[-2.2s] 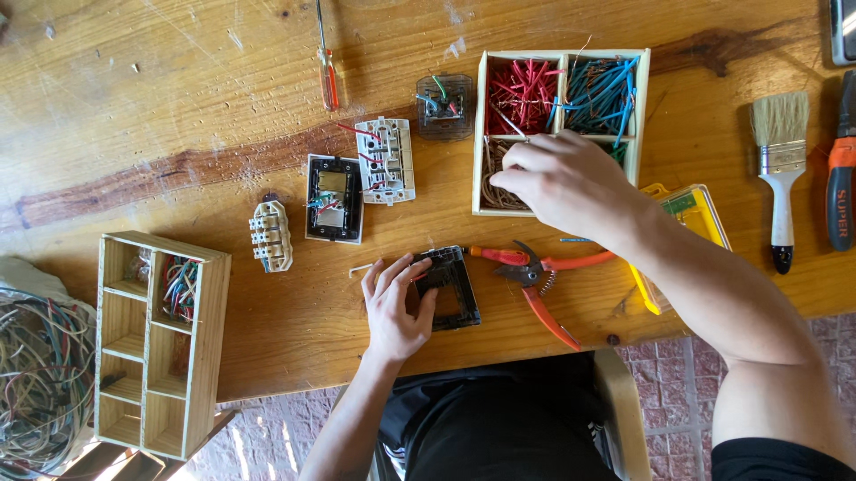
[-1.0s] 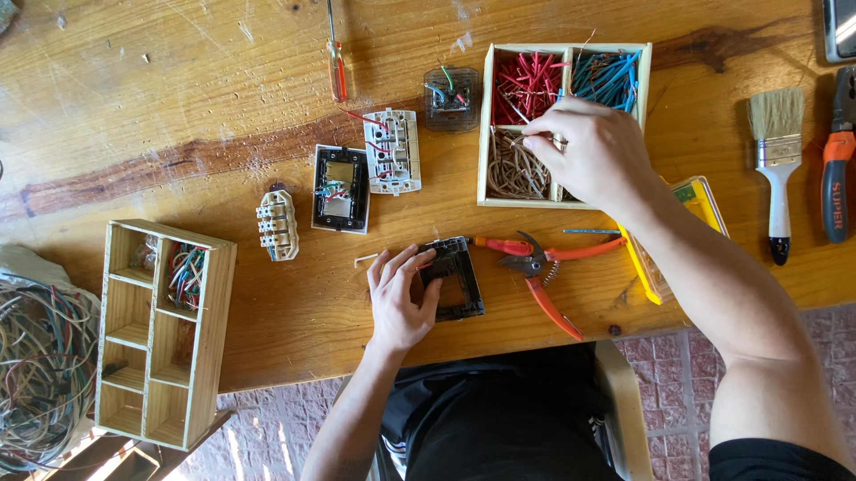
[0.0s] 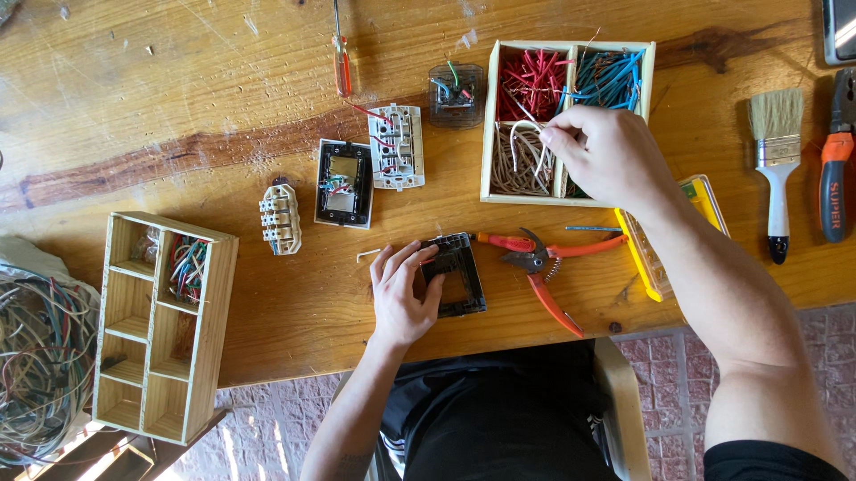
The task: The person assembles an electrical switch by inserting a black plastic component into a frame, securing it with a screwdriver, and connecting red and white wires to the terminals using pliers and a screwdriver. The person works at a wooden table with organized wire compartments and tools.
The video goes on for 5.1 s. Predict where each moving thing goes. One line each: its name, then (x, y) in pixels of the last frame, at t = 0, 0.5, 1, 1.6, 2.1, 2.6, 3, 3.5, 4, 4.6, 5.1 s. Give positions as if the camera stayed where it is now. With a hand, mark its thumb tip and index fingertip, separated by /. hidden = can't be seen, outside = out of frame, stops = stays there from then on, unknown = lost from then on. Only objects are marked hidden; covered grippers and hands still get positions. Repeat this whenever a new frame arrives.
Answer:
short white wire: (526, 128) (533, 124) (479, 294) (494, 334) (460, 315) (471, 296) (501, 294) (497, 288) (500, 288) (496, 280) (471, 282)
orange-handled cutting pliers: (544, 261) (544, 261) (544, 261) (544, 261) (544, 261) (598, 300) (543, 324) (541, 318) (538, 311) (541, 298) (561, 275)
left hand: (440, 274)/(431, 251) (429, 287)/(423, 256) (461, 310)/(490, 305) (450, 345)/(459, 346) (430, 339)/(437, 340) (441, 323)/(448, 320) (486, 313)/(489, 311) (486, 303)/(486, 302) (493, 303)/(493, 300) (487, 292)/(489, 292) (466, 296)/(479, 292)
right hand: (555, 133)/(548, 136) (562, 135)/(557, 145) (496, 296)/(487, 295) (525, 321)/(524, 318) (533, 342)/(582, 257) (608, 318)/(601, 329) (587, 352)/(543, 346) (576, 348)/(535, 337) (568, 340)/(532, 331) (561, 324)/(536, 318) (555, 327)/(575, 272)

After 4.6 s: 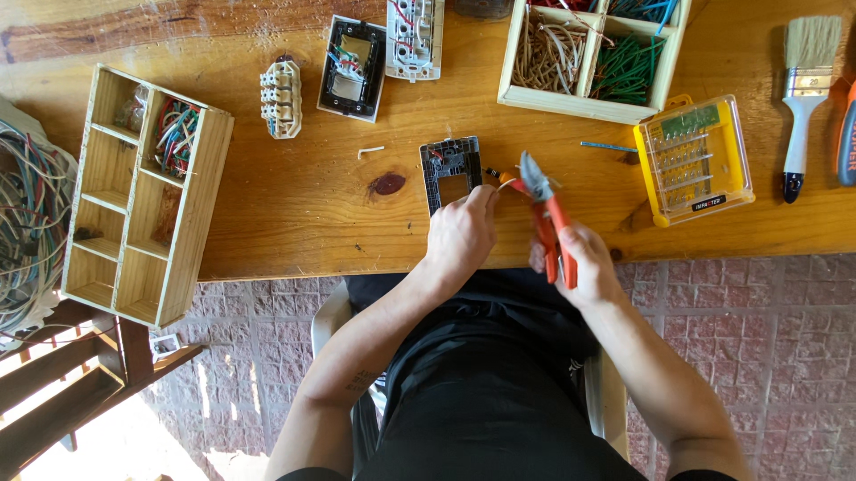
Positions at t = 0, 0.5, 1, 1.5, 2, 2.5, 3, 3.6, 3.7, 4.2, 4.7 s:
short white wire: (503, 186) (478, 182) (520, 169) (401, 182) (347, 192) (406, 198) (420, 198) (437, 193) (436, 193) (446, 193) (437, 195)
orange-handled cutting pliers: (547, 210) (572, 183) (614, 196) (575, 196) (562, 179) (456, 242) (459, 235) (467, 233) stops
left hand: (493, 197)/(493, 201) (472, 195)/(485, 194) (507, 186)/(511, 180) (401, 198)/(400, 191) (339, 198)/(346, 195) (392, 211)/(398, 210) (411, 212)/(411, 210) (425, 201)/(433, 211) (424, 204)/(424, 201) (436, 204)/(443, 213) (416, 209)/(423, 204)
right hand: (566, 233)/(539, 231) (559, 232)/(586, 181) (608, 224)/(601, 194) (572, 233)/(560, 203) (555, 221)/(548, 183) (455, 271)/(450, 256) (456, 262)/(454, 248) (461, 264)/(464, 236) (461, 262)/(463, 237) (466, 264)/(471, 234) (467, 264)/(473, 238)

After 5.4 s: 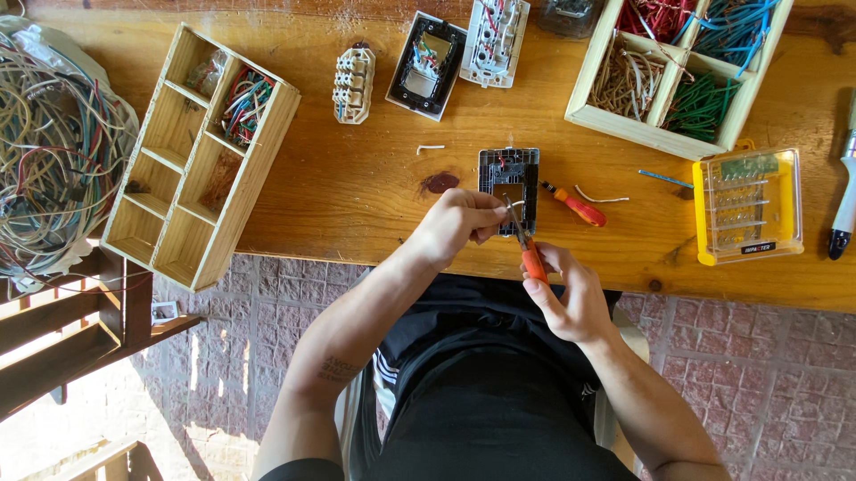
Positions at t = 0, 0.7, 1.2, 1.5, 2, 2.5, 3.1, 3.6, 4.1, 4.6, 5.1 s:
short white wire: (514, 204) (515, 202) (525, 197) (524, 198) (490, 163) (518, 191) (537, 220) (540, 222) (523, 220) (416, 215) (394, 218)
orange-handled cutting pliers: (527, 250) (531, 247) (540, 245) (540, 245) (564, 234) (597, 172) stops
left hand: (502, 212)/(510, 221) (488, 216)/(499, 212) (516, 206)/(515, 212) (514, 205)/(511, 209) (481, 170)/(488, 181) (505, 199)/(508, 197) (529, 220)/(527, 217) (532, 220)/(534, 223) (510, 217)/(511, 230) (408, 216)/(410, 224) (387, 223)/(389, 226)
right hand: (523, 282)/(529, 251) (528, 276)/(533, 249) (534, 276)/(542, 245) (533, 274)/(543, 244) (553, 266)/(576, 231) (572, 206)/(616, 162) (543, 214)/(544, 236) (551, 218)/(545, 225) (539, 214)/(539, 218) (387, 152)/(395, 158) (311, 137)/(326, 146)

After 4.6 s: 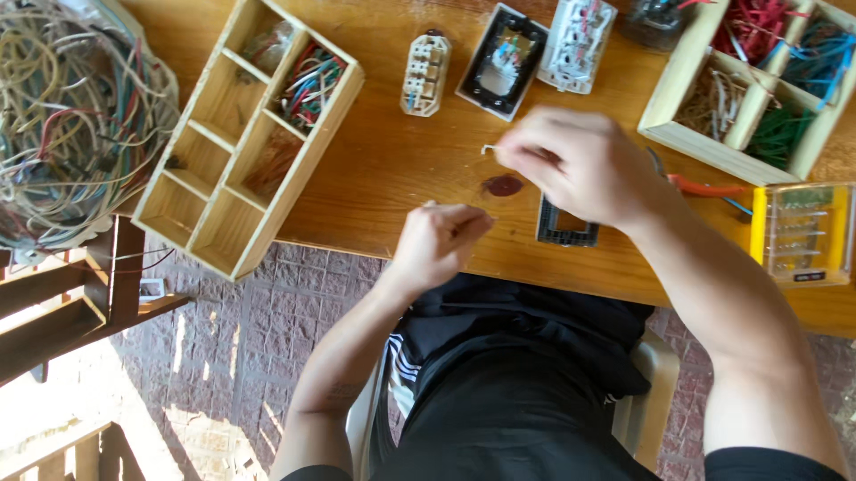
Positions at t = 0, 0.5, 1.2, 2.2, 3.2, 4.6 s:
short white wire: (496, 220) (472, 222) (576, 257) (624, 244) (586, 214) (586, 213)
orange-handled cutting pliers: (675, 183) (675, 183) (675, 183) (675, 183) (675, 183) (630, 281)
left hand: (490, 222)/(487, 229) (465, 227)/(464, 229) (575, 257)/(573, 258) (619, 247)/(611, 244) (568, 215)/(542, 237) (576, 216)/(571, 207)
right hand: (502, 156)/(508, 163) (421, 132)/(429, 142) (586, 251)/(581, 271) (638, 239)/(631, 249) (647, 248)/(653, 265) (637, 330)/(609, 293)

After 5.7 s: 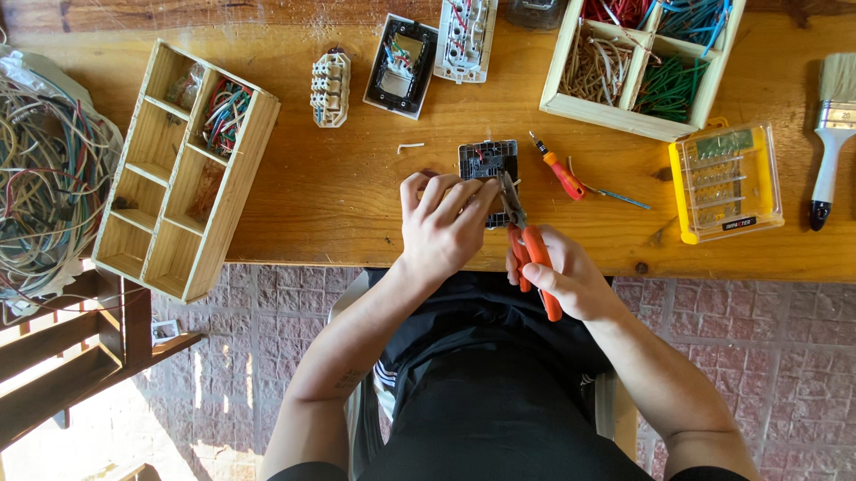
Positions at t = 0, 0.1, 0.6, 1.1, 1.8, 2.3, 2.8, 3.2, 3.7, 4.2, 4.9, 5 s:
short white wire: (502, 190) (500, 190) (510, 187) (508, 191) (506, 190) (507, 187) (476, 160) (497, 185) (516, 198) (527, 213) stops
orange-handled cutting pliers: (522, 234) (520, 234) (523, 237) (522, 242) (522, 240) (522, 239) (570, 204) (607, 175) (608, 167) stops
left hand: (487, 190)/(497, 183) (483, 192)/(493, 187) (491, 194)/(492, 190) (494, 197)/(498, 217) (493, 189)/(493, 216) (490, 187)/(495, 213) (462, 166)/(472, 172) (484, 192)/(490, 188) (502, 201)/(503, 195) (520, 214)/(520, 212) stops
right hand: (524, 264)/(515, 262) (522, 269)/(516, 264) (512, 274)/(514, 240) (514, 281)/(517, 236) (515, 280)/(516, 238) (512, 276)/(515, 234) (558, 253)/(584, 190) (596, 225)/(636, 168) (584, 185)/(598, 163) (529, 208)/(534, 249) (533, 217)/(525, 226) (534, 218)/(527, 226)

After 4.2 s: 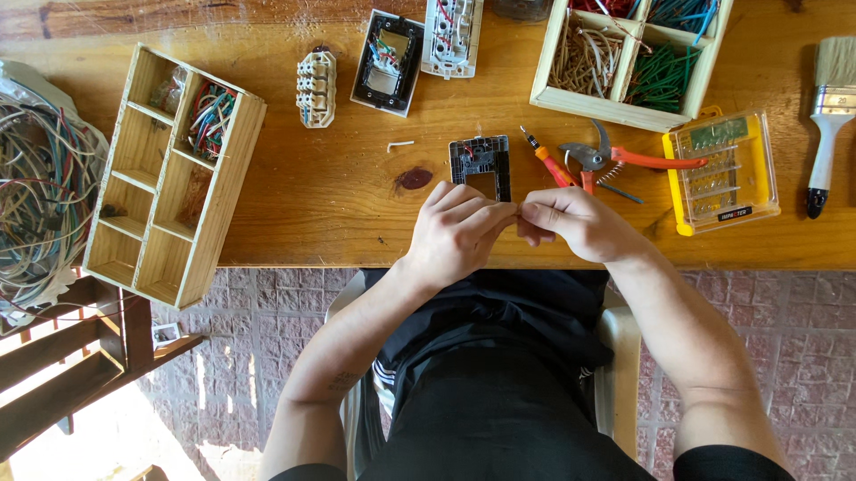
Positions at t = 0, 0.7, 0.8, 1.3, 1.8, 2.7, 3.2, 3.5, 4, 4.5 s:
short white wire: (519, 210) (520, 213) (520, 213) (518, 213) (516, 213) (514, 217) (439, 193) (442, 219) (407, 209) (425, 209)
left hand: (512, 211)/(511, 209) (513, 212)/(508, 214) (512, 213)/(509, 214) (511, 214)/(507, 215) (510, 213)/(507, 216) (506, 215)/(504, 217) (429, 197)/(433, 194) (434, 223)/(434, 227) (400, 214)/(400, 212) (416, 209)/(416, 205)
right hand: (521, 205)/(527, 246) (525, 214)/(518, 222) (526, 214)/(520, 223) (526, 212)/(518, 220) (529, 212)/(520, 218) (531, 211)/(520, 216) (540, 164)/(532, 154) (290, 139)/(311, 150) (282, 128)/(296, 135) (431, 201)/(440, 221)

